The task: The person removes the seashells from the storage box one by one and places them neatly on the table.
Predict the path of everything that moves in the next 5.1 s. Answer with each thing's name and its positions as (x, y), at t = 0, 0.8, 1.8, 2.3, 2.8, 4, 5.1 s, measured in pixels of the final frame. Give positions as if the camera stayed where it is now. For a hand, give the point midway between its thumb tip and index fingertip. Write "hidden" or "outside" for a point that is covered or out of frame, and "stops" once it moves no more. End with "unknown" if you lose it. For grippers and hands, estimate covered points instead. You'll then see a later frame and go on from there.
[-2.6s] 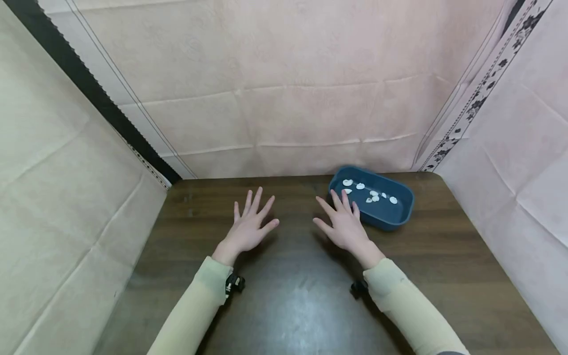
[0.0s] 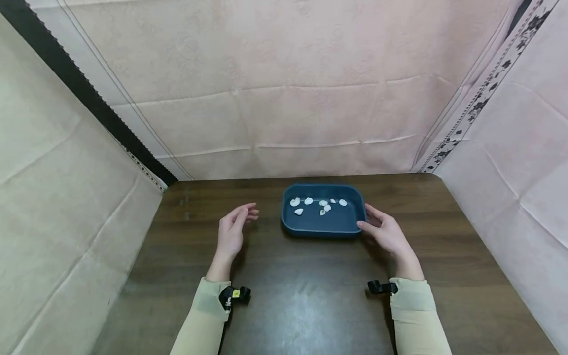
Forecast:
blue plastic storage box: (324, 210) (298, 208) (291, 203) stops
small white seashell: (298, 211) (298, 211) hidden hidden (273, 202) (275, 203) (314, 241)
left hand: (249, 206) (252, 203) (273, 196) (273, 200) (275, 199) (275, 202) (315, 244)
right hand: (360, 213) (330, 210) (322, 205) stops

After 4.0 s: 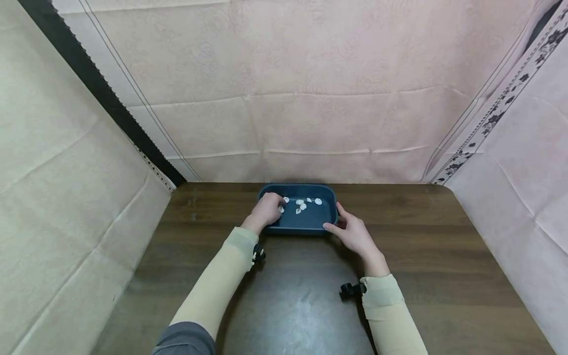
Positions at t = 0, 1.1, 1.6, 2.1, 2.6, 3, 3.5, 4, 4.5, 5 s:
small white seashell: (281, 209) (319, 250) (335, 261) stops
left hand: (282, 207) (320, 252) (336, 263) (334, 264) (333, 264) (333, 263) (319, 245) (286, 199) (286, 201) (291, 201)

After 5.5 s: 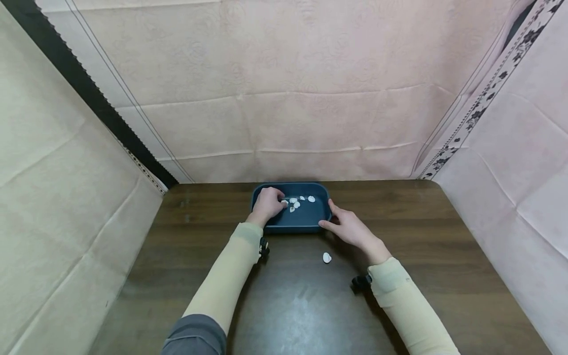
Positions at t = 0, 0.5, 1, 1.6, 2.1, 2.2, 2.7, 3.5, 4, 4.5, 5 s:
white seashell: (285, 202) (285, 202) (285, 202) (284, 202) (285, 203) (285, 203) (284, 203) (294, 215) (306, 235) (310, 254) (315, 256)
left hand: (284, 200) (285, 202) (285, 202) (286, 203) (286, 203) (286, 203) (285, 203) (295, 215) (307, 237) (312, 255) (316, 259)

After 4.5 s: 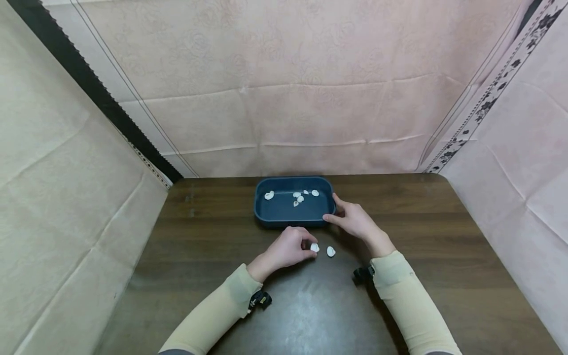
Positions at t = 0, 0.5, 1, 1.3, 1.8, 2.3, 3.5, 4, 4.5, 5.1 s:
left hand: (316, 249) (320, 253) (322, 254) (322, 254) (321, 253) (321, 253) (321, 254) (322, 254) (308, 227) (280, 192)

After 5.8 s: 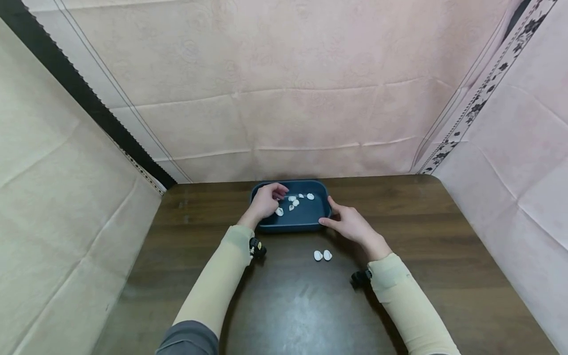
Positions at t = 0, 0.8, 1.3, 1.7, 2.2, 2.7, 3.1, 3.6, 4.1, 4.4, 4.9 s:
larger white seashell: (280, 211) (279, 212) (279, 212) (280, 210) (283, 206) (289, 217) (299, 240) (304, 254) stops
left hand: (279, 197) (278, 211) (279, 213) (281, 211) (282, 207) (289, 219) (299, 242) (304, 256) stops

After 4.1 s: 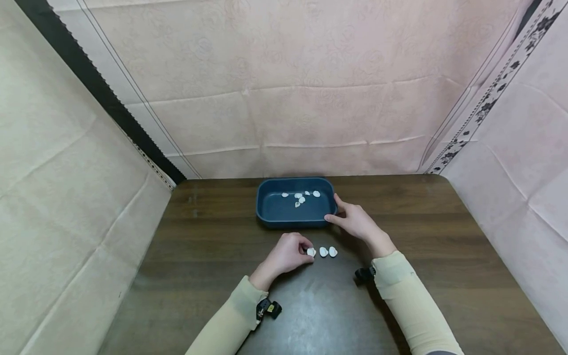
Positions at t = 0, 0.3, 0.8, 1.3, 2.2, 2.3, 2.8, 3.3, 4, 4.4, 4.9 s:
left hand: (312, 254) (313, 254) (314, 254) (314, 254) (314, 254) (314, 254) (314, 255) (314, 255) (314, 253) (307, 244) (296, 224)

